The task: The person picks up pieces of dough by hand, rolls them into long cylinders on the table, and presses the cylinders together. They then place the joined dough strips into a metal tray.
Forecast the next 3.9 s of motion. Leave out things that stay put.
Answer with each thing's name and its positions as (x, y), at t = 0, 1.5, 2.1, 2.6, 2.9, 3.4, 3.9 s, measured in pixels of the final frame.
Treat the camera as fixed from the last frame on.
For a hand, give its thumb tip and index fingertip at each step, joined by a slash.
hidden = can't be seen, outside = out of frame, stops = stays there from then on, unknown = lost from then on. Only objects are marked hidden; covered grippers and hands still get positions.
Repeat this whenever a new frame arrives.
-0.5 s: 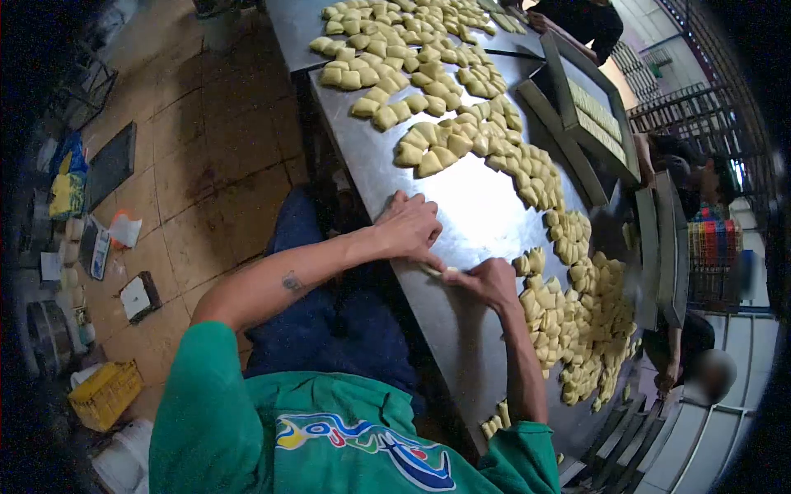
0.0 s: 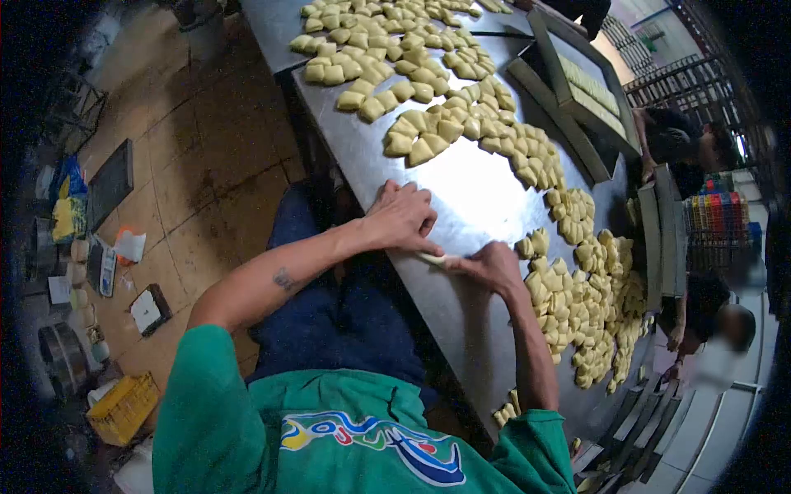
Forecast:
rolled dough cylinder: (439, 259) (437, 253) (436, 252) (439, 251) (442, 248) (463, 232) (460, 230)
left hand: (440, 258)/(416, 236) (434, 245)/(423, 223) (435, 242)/(425, 221) (438, 238)/(425, 220) (433, 233)/(425, 221) (448, 230)/(452, 219) (379, 132)/(362, 125)
right hand: (445, 264)/(476, 269) (457, 248)/(478, 265) (446, 245)/(480, 252) (461, 251)/(477, 266) (474, 243)/(481, 260) (486, 254)/(488, 237) (471, 262)/(502, 246)

